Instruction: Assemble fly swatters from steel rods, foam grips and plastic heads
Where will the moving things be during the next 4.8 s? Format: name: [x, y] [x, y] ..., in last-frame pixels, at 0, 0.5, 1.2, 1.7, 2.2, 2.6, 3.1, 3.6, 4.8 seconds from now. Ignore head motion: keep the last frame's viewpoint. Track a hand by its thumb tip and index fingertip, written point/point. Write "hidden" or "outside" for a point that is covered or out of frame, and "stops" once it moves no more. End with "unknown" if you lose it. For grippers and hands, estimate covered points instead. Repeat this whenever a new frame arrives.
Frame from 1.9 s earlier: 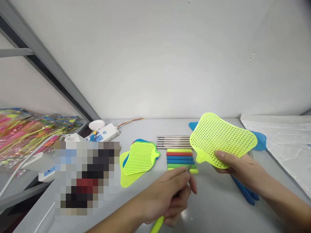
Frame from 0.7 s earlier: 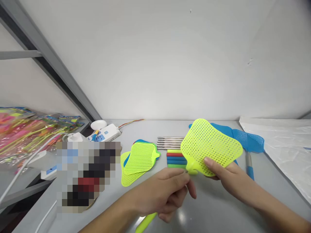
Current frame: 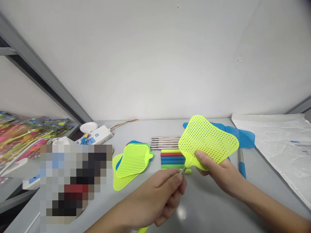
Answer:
neon yellow swatter head: [207, 142] [200, 145] [267, 105] [290, 92] [307, 78] outside outside outside outside
steel rod with yellow grip: [164, 198] [169, 201] [188, 173] [193, 166] [198, 160] [204, 154] [211, 147] [226, 140] [240, 125]
left hand: [182, 172]/[181, 192] [184, 174]/[183, 190] [185, 174]/[182, 195] [182, 175]/[177, 198] [181, 174]/[176, 196] [175, 174]/[171, 195] [174, 171]/[171, 192] [174, 172]/[170, 193] [146, 151]/[144, 157]
right hand: [195, 152]/[200, 163] [197, 147]/[193, 147] [210, 139]/[220, 162] [218, 131]/[211, 149] [225, 130]/[221, 150] [233, 125]/[219, 139] [239, 122]/[223, 133] [257, 113]/[246, 128] [265, 113]/[248, 121]

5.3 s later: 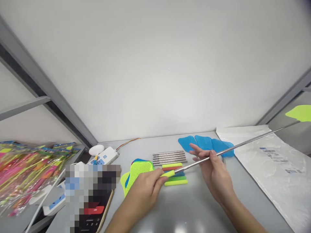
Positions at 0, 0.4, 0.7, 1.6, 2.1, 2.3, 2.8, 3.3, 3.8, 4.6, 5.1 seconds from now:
neon yellow swatter head: [301, 113] [301, 128] [298, 123] [232, 142] [235, 142] [219, 151] [211, 145] [204, 138] [202, 134] [198, 140] [199, 143]
steel rod with yellow grip: [211, 157] [208, 158] [207, 157] [182, 178] [189, 175] [190, 181] [192, 185] [209, 184] [216, 163] [210, 166] [209, 162]
left hand: [164, 175]/[162, 184] [153, 173]/[153, 181] [158, 174]/[158, 184] [151, 198]/[153, 201] [170, 189]/[171, 201] [184, 185]/[188, 197] [185, 189]/[191, 203] [212, 187]/[221, 202] [217, 188]/[218, 195] [215, 190]/[217, 198] [175, 190]/[178, 192]
right hand: [212, 150]/[201, 156] [242, 142]/[239, 142] [227, 143]/[215, 147] [221, 149]/[206, 145] [234, 142]/[231, 136] [220, 152]/[216, 145] [199, 167]/[194, 168] [203, 170]/[207, 182] [217, 159]/[213, 156] [210, 163]/[206, 156] [187, 161]/[185, 161]

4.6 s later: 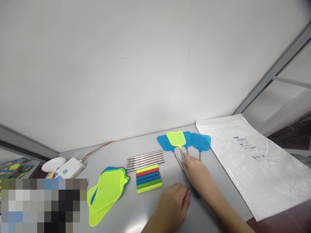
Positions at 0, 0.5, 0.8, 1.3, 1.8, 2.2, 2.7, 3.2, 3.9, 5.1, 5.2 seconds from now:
telescopic steel rod: [144, 154] [144, 154] [141, 159] [140, 142] [177, 175] [186, 184] [182, 191] [185, 185] [178, 194] [151, 207] [155, 203]
neon yellow foam grip: [150, 188] [150, 188] [150, 188] [150, 188] [150, 188] [152, 199] [153, 207] [154, 200] [153, 214] [149, 223] [149, 217]
left hand: [188, 194]/[190, 201] [144, 204]/[148, 205] [114, 213]/[119, 208] [139, 209]/[140, 204] [141, 211]/[140, 206] [142, 212]/[141, 205] [147, 216]/[148, 216] [147, 211]/[148, 210] [153, 216]/[158, 216] [149, 226]/[157, 219] [138, 225]/[152, 217]
right hand: [187, 163]/[183, 155] [161, 166]/[160, 165] [138, 158]/[140, 159] [137, 147]/[136, 143] [195, 157]/[184, 179] [204, 166]/[198, 190] [197, 171]/[193, 197] [201, 165]/[193, 191] [201, 178]/[186, 202] [144, 189]/[147, 218] [151, 178]/[153, 210]

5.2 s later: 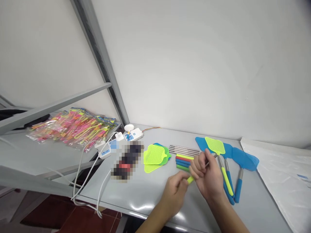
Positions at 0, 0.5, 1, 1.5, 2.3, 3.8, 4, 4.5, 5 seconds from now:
telescopic steel rod: [204, 168] [190, 168] [180, 166] [181, 168] [144, 172] [198, 177] [198, 176] [189, 173] [197, 155]
neon yellow foam grip: [189, 181] [173, 182] [171, 177] [175, 179] [141, 196] [188, 196] [188, 192] [177, 192] [183, 171]
neon yellow swatter head: [155, 154] [155, 154] [155, 154] [155, 154] [153, 155] [219, 151] [218, 151] [209, 148] [218, 134]
left hand: [186, 176]/[191, 182] [171, 163]/[176, 181] [170, 169]/[173, 184] [173, 176]/[174, 189] [144, 171]/[146, 184] [198, 178]/[202, 189] [197, 178]/[202, 190] [188, 172]/[193, 187] [198, 155]/[200, 166]
right hand: [206, 150]/[204, 168] [188, 152]/[189, 175] [182, 147]/[180, 159] [190, 146]/[186, 162] [151, 157]/[157, 148] [219, 154]/[213, 162] [218, 154]/[211, 158] [208, 149]/[204, 149] [217, 136]/[213, 136]

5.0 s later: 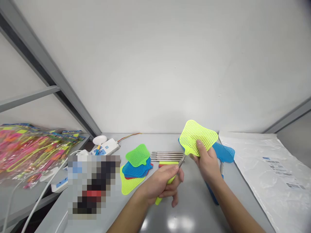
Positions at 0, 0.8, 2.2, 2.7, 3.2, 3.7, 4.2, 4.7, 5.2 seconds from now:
telescopic steel rod: [178, 167] [181, 164] [202, 164] [208, 160] [217, 157] [222, 158] [218, 154] [216, 152] [216, 150]
neon yellow foam grip: [165, 190] [170, 181] hidden hidden hidden hidden hidden [137, 178] hidden
neon yellow swatter head: [198, 138] [197, 140] [246, 133] [263, 127] [288, 127] hidden hidden hidden hidden
left hand: [179, 167]/[183, 181] [181, 165]/[182, 178] [181, 182]/[175, 195] [180, 180]/[174, 194] [175, 181]/[169, 193] [163, 186]/[160, 198] [162, 183]/[158, 195] [147, 175]/[145, 183] [160, 174]/[160, 183]
right hand: [197, 141]/[193, 140] [194, 145]/[193, 152] [208, 155]/[202, 163] [205, 157]/[198, 165] [225, 149]/[216, 153] [230, 148]/[224, 154] [213, 150]/[206, 157] [213, 148]/[206, 155] [184, 158]/[176, 155]

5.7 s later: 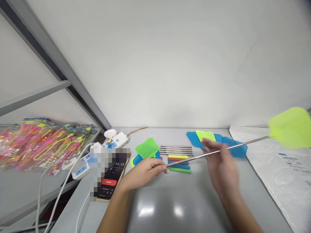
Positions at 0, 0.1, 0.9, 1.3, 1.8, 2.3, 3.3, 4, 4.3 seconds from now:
telescopic steel rod: [216, 151] [209, 154] [186, 157] [179, 163] [192, 154] [239, 155] [230, 154] [222, 158] [222, 158]
neon yellow foam grip: hidden hidden hidden hidden [183, 178] [237, 171] [228, 170] hidden hidden
neon yellow swatter head: [293, 128] [281, 131] [227, 140] [208, 147] [198, 123] [234, 129] [228, 137] [220, 142] [220, 142]
left hand: [166, 166]/[167, 175] [166, 167]/[167, 176] [167, 165]/[168, 175] [173, 164]/[173, 176] [191, 158]/[192, 166] [224, 165]/[223, 166] [211, 174]/[213, 178] [149, 168]/[151, 167] [164, 180]/[167, 178]
right hand: [228, 144]/[215, 144] [209, 148]/[197, 146] [231, 140]/[225, 135] [215, 146]/[211, 142] [196, 169]/[192, 165] [234, 175]/[226, 169] [227, 172]/[225, 164] [176, 147]/[176, 148] [171, 145]/[171, 147]

